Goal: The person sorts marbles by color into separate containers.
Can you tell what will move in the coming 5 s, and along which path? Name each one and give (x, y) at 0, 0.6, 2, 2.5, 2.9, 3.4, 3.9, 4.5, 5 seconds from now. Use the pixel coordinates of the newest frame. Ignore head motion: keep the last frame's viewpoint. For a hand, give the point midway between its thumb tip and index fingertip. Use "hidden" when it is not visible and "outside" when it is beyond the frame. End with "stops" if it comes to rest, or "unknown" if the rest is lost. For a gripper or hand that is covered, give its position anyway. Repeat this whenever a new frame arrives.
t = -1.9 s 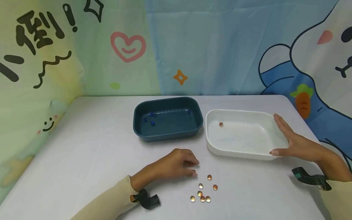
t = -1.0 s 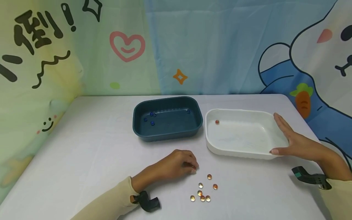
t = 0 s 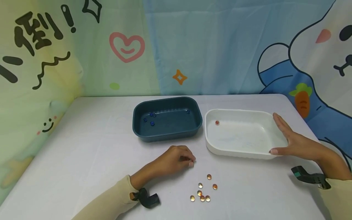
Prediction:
amber glass marble: (194, 161) (195, 154) (211, 137) (213, 133) (213, 129) (216, 122) (237, 134) (268, 151) (268, 151)
left hand: (198, 161) (199, 153) (214, 136) (217, 133) (217, 129) (219, 121) (220, 118) (219, 121) (216, 123)

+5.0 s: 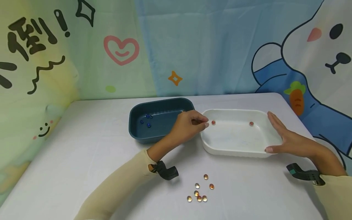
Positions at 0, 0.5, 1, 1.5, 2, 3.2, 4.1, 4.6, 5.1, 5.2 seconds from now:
amber glass marble: (189, 199) (189, 199) (189, 199) (189, 199) (189, 199) (192, 197) (192, 172) (196, 156) (205, 142) (206, 138)
left hand: (211, 123) (210, 143) (202, 159) (197, 173) (195, 190) (197, 195) (196, 170) (199, 155) (208, 141) (209, 138)

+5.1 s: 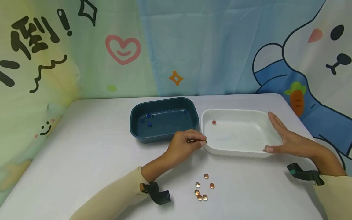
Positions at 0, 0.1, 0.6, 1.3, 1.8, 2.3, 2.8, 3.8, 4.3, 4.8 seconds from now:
amber glass marble: (206, 141) (207, 138) (209, 130) (210, 118) (253, 129) stops
left hand: (209, 140) (210, 137) (212, 130) (214, 119) (214, 114) (214, 116) (211, 116) (210, 140) (205, 160) (202, 172)

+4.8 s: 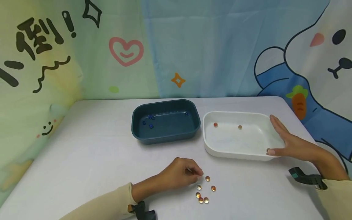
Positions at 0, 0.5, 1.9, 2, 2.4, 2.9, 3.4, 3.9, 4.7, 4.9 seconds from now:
amber glass marble: (199, 188) (199, 188) (200, 186) (200, 185) (199, 179) (197, 163) (198, 146) (205, 136) (209, 127) (210, 124)
left hand: (204, 175) (200, 181) (204, 184) (204, 183) (203, 177) (200, 162) (201, 145) (208, 136) (213, 127) (214, 124)

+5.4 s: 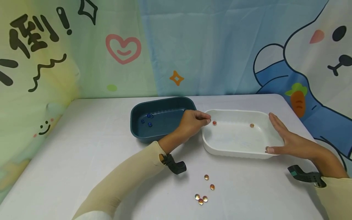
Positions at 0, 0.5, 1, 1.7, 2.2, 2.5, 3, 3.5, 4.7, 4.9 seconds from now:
amber glass marble: (210, 120) (210, 116) (250, 125) stops
amber glass marble: (207, 177) (207, 177) (207, 177) (207, 177) (207, 177) (207, 177) (207, 177) (207, 177) (207, 168) (206, 164)
left hand: (214, 119) (213, 115) (213, 115) (215, 124) (212, 145) (211, 155) (210, 165) (214, 174) (211, 168) (210, 163)

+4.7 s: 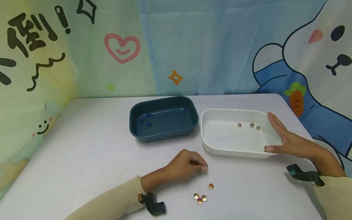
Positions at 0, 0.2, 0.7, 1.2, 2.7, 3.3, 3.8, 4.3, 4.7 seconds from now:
amber glass marble: (206, 167) (205, 163) (204, 157) (204, 142) (211, 118) (255, 129) stops
left hand: (210, 167) (209, 162) (208, 156) (207, 142) (215, 118) (216, 118) (220, 129) (214, 145) (210, 162)

